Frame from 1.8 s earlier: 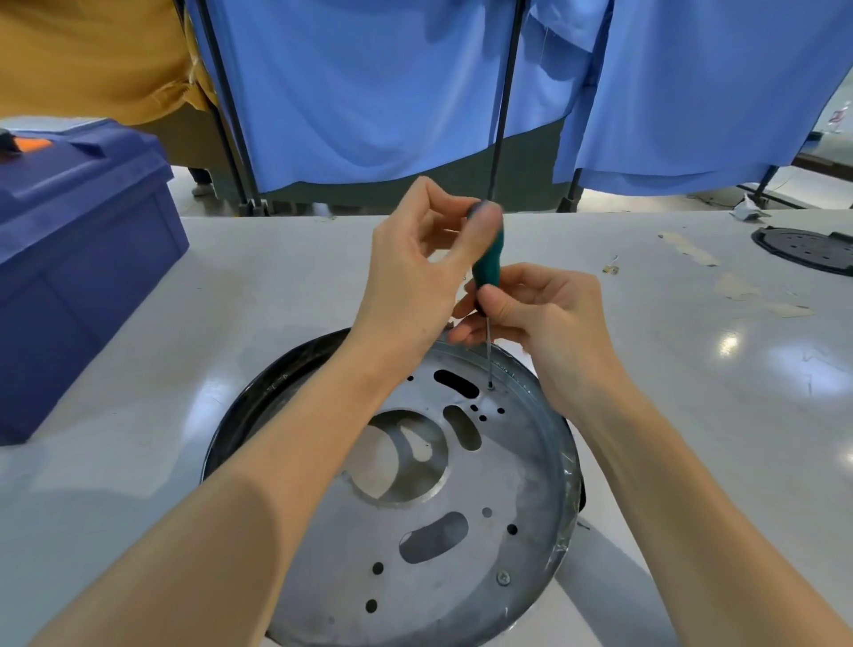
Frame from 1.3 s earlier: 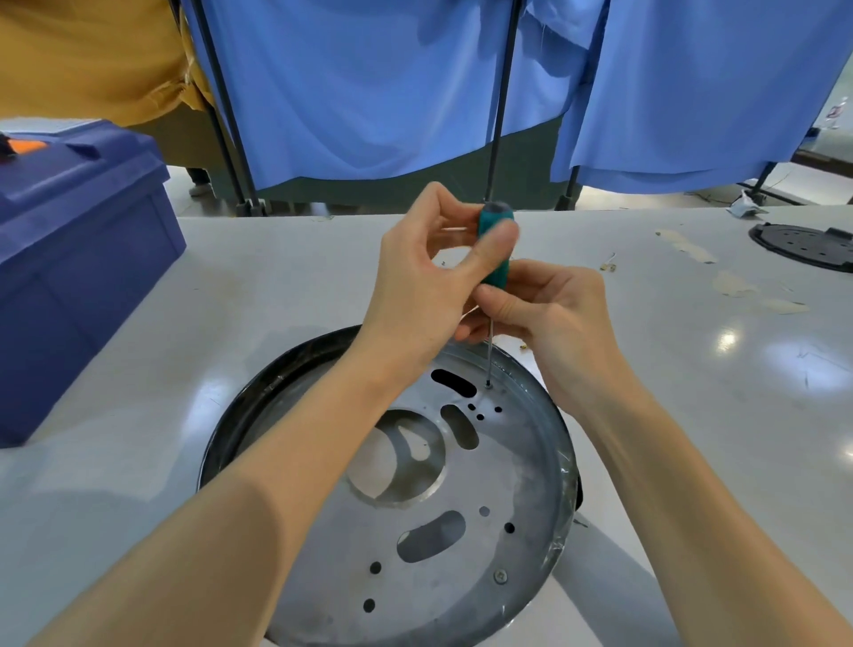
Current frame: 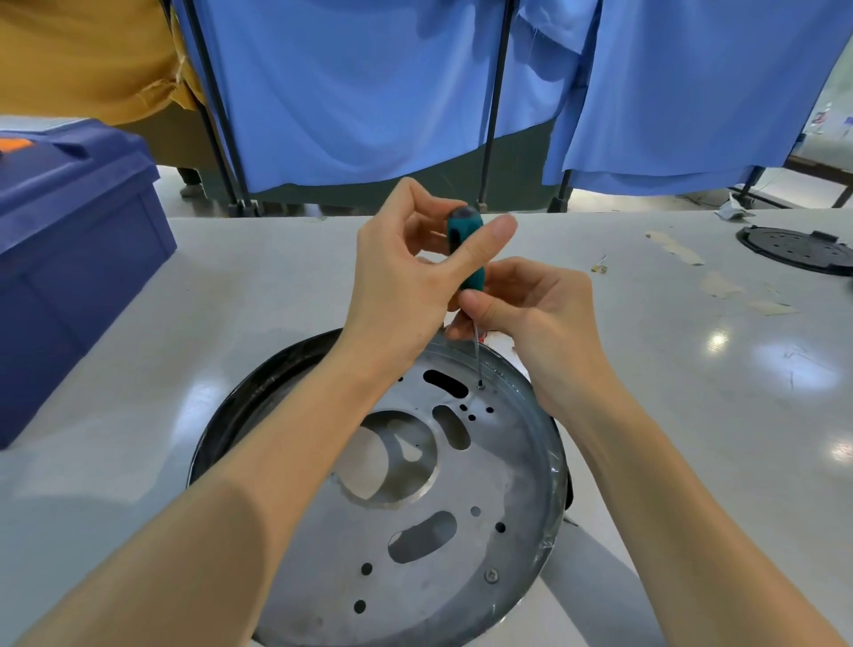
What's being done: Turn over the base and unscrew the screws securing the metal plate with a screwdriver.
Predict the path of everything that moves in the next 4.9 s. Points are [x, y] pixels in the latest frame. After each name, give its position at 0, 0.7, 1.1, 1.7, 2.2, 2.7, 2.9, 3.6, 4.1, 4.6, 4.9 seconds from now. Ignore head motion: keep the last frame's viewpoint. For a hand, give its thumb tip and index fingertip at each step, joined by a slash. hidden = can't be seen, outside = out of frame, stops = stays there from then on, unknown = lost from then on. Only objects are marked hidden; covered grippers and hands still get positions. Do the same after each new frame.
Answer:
teal-handled screwdriver: [471, 271] [479, 267] [475, 266] [476, 269] [468, 269] [489, 271] [484, 270] [486, 265] [482, 267] [480, 269] [488, 269]
left hand: [499, 214]/[466, 217] [463, 210]/[482, 189] [458, 209]/[478, 205] [494, 228]/[468, 212] [506, 226]/[467, 219] [507, 243]/[501, 201] [496, 231]/[484, 214] [475, 218]/[492, 187] [467, 246]/[484, 200] [492, 226]/[492, 195] [489, 233]/[496, 205]
right hand: [460, 295]/[459, 283] [466, 288]/[447, 284] [465, 288]/[447, 290] [455, 292]/[457, 282] [460, 294]/[458, 281] [461, 299]/[456, 291] [465, 299]/[450, 294] [476, 289]/[457, 289] [481, 285]/[460, 279] [460, 293]/[462, 274] [463, 288]/[464, 269]

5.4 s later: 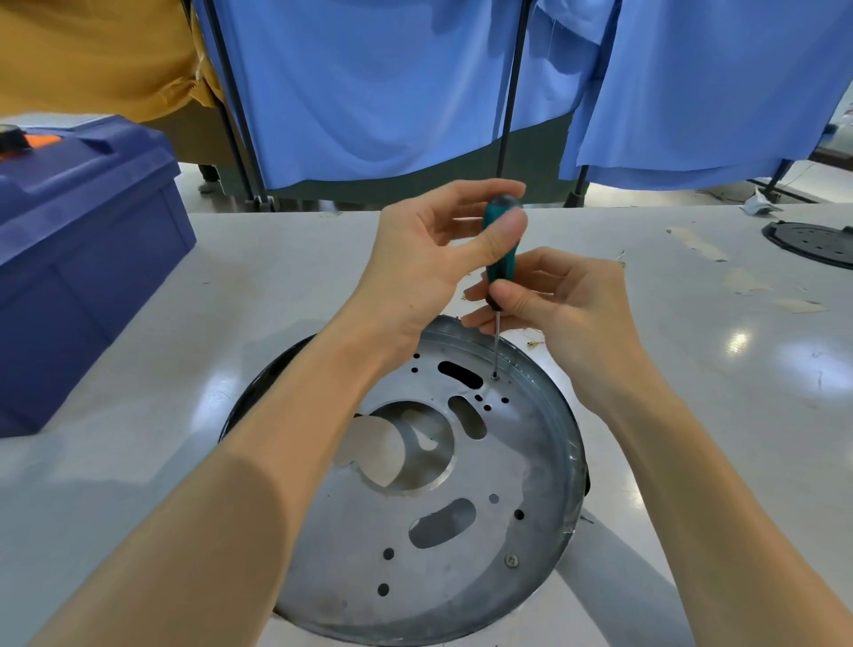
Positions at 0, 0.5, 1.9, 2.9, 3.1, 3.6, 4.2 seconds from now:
teal-handled screwdriver: [501, 261] [498, 261] [646, 224] [576, 251] [570, 252] [555, 255] [505, 259]
left hand: [511, 223]/[513, 195] [511, 230]/[511, 191] [497, 376]/[478, 359] [485, 368]/[489, 362] [480, 378]/[480, 361] [479, 368]/[482, 355] [522, 223]/[545, 184]
right hand: [489, 286]/[487, 276] [484, 284]/[485, 267] [595, 217]/[595, 229] [533, 259]/[541, 266] [527, 263]/[535, 270] [515, 271]/[521, 274] [470, 290]/[478, 271]

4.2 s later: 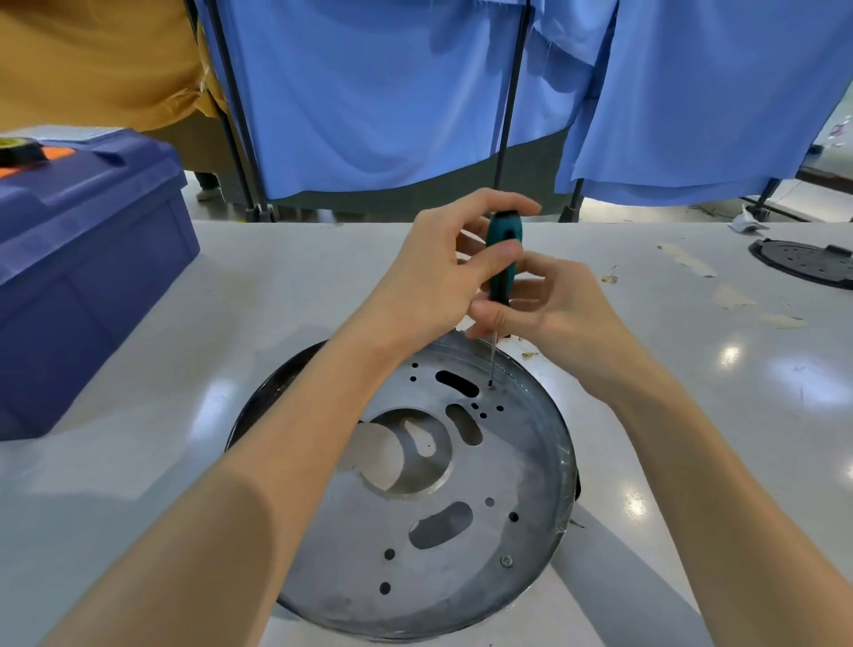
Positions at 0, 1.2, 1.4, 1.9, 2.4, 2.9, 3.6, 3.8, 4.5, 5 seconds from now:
teal-handled screwdriver: [501, 275] [514, 281] [515, 278] [511, 283] [511, 274] [552, 262] [539, 273] [526, 271] [509, 276] [510, 274]
left hand: [518, 242]/[539, 206] [528, 253]/[534, 217] [508, 255]/[522, 216] [529, 251]/[537, 222] [541, 249]/[542, 217] [488, 403]/[484, 371] [498, 393]/[491, 373] [506, 357]/[493, 321] [527, 326]/[509, 306] [511, 304]/[520, 286]
right hand: [468, 303]/[476, 285] [483, 310]/[490, 285] [495, 308]/[489, 287] [486, 312]/[487, 292] [493, 301]/[497, 267] [522, 284]/[543, 256] [513, 295]/[528, 264] [504, 297]/[509, 266] [505, 254]/[526, 192] [514, 256]/[503, 203]

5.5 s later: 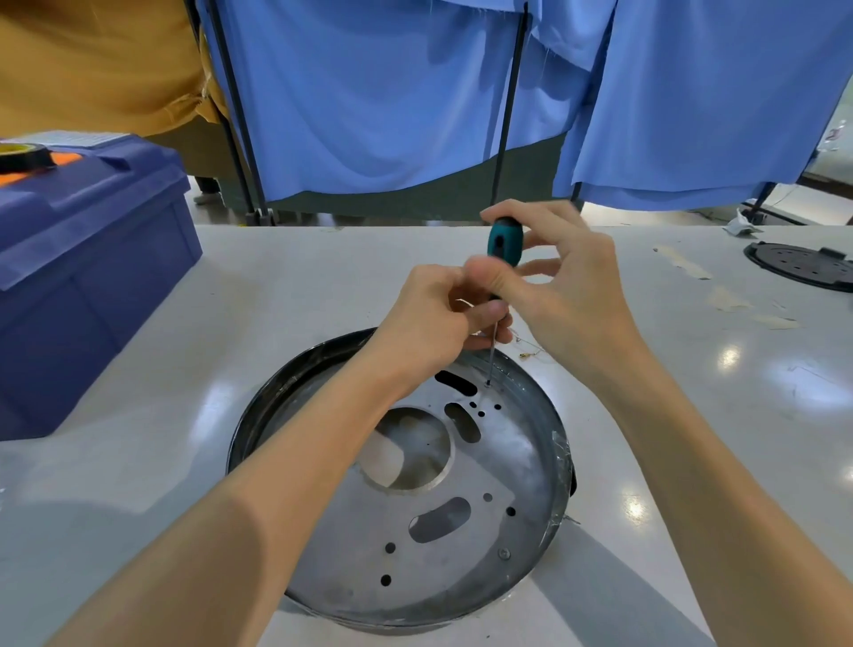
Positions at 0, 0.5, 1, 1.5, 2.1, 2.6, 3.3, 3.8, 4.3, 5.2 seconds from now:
left hand: [500, 304]/[509, 300] [507, 308]/[514, 308] [505, 313]/[517, 309] [506, 306]/[505, 312] [503, 301]/[516, 302] [519, 308]/[496, 290] [520, 319]/[516, 295] [507, 304]/[508, 307] [516, 312]/[516, 287] [517, 310]/[510, 302]
right hand: [473, 254]/[481, 218] [491, 255]/[490, 202] [494, 250]/[495, 205] [489, 249]/[486, 210] [505, 246]/[496, 200] [480, 251]/[488, 202] [479, 256]/[492, 196] [505, 249]/[495, 205] [478, 256]/[493, 198] [491, 253]/[494, 209]

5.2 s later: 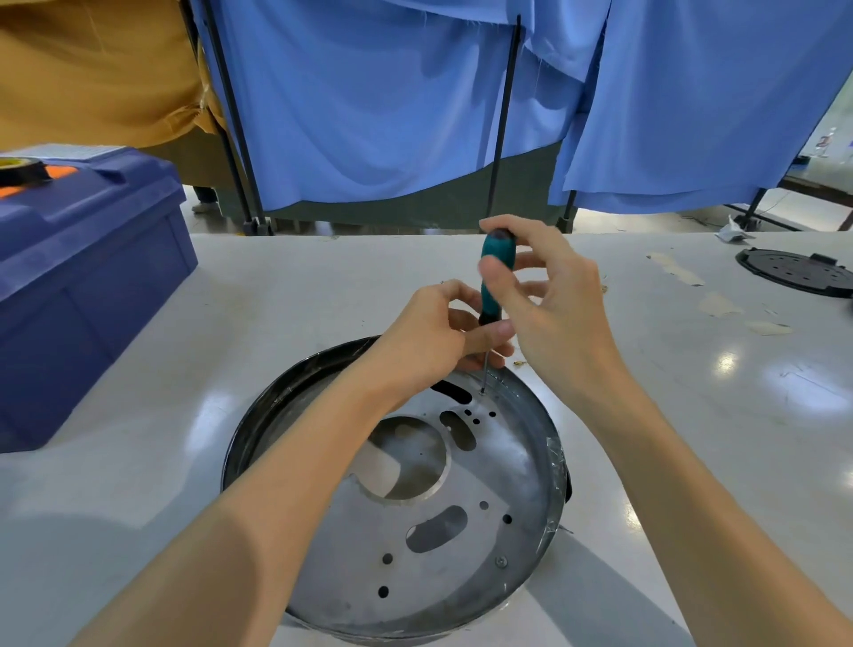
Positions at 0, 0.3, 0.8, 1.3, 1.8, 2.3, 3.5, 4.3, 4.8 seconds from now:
teal-handled screwdriver: [494, 285] [494, 285] [497, 287] [477, 290] [511, 286] [539, 260] [528, 364] [548, 408] [544, 407]
left hand: [507, 320]/[501, 311] [494, 322]/[499, 322] [502, 320]/[509, 305] [510, 332]/[502, 310] [510, 326]/[511, 309] [481, 386]/[477, 369] [473, 387]/[479, 375] [474, 384]/[485, 385] [476, 377]/[475, 371]
right hand: [481, 263]/[482, 220] [496, 264]/[487, 220] [482, 264]/[488, 211] [468, 276]/[469, 225] [482, 274]/[494, 213] [538, 255]/[552, 188] [497, 378]/[496, 371] [491, 389]/[484, 393] [488, 391]/[487, 397]

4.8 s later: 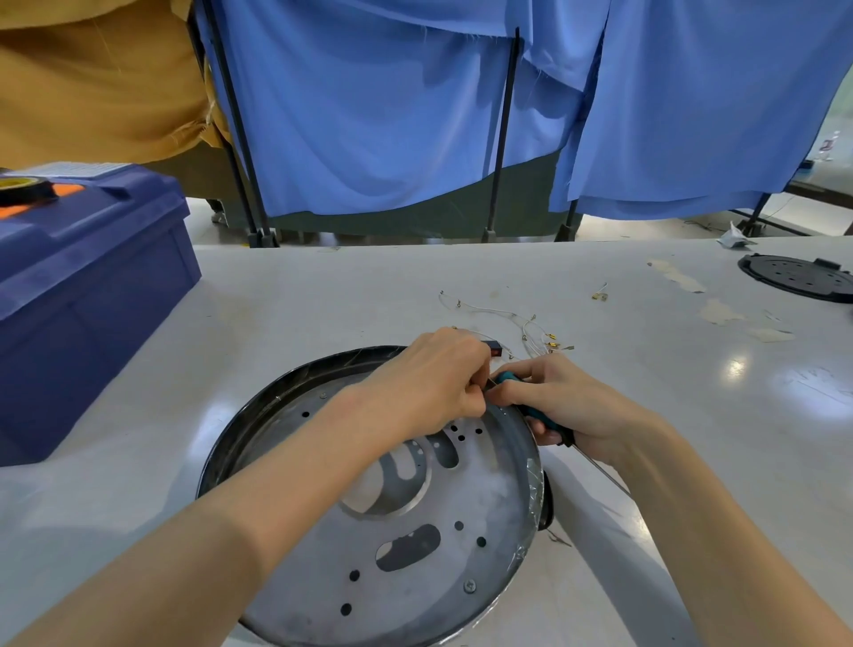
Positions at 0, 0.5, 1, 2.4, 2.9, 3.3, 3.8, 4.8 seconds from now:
teal-handled screwdriver: [540, 418] [541, 408] [535, 350] [529, 385] [529, 388] [527, 391] [528, 410] hidden
round cooker base with perforated metal plate: [373, 499] [373, 499] [373, 499] [373, 499] [373, 499] [364, 493] [342, 470] [325, 462]
left hand: [472, 388]/[471, 382] [459, 358]/[470, 357] [478, 324]/[486, 322] [433, 333]/[448, 338] [441, 343]/[468, 342] [478, 385]/[477, 378] [438, 335]/[442, 335] [411, 318]/[413, 318]
right hand: [484, 402]/[483, 408] [480, 374]/[484, 396] [477, 349]/[488, 364] [493, 395]/[517, 408] [494, 397]/[517, 409] [489, 400]/[512, 413] [473, 399]/[475, 406] [468, 416]/[459, 408]

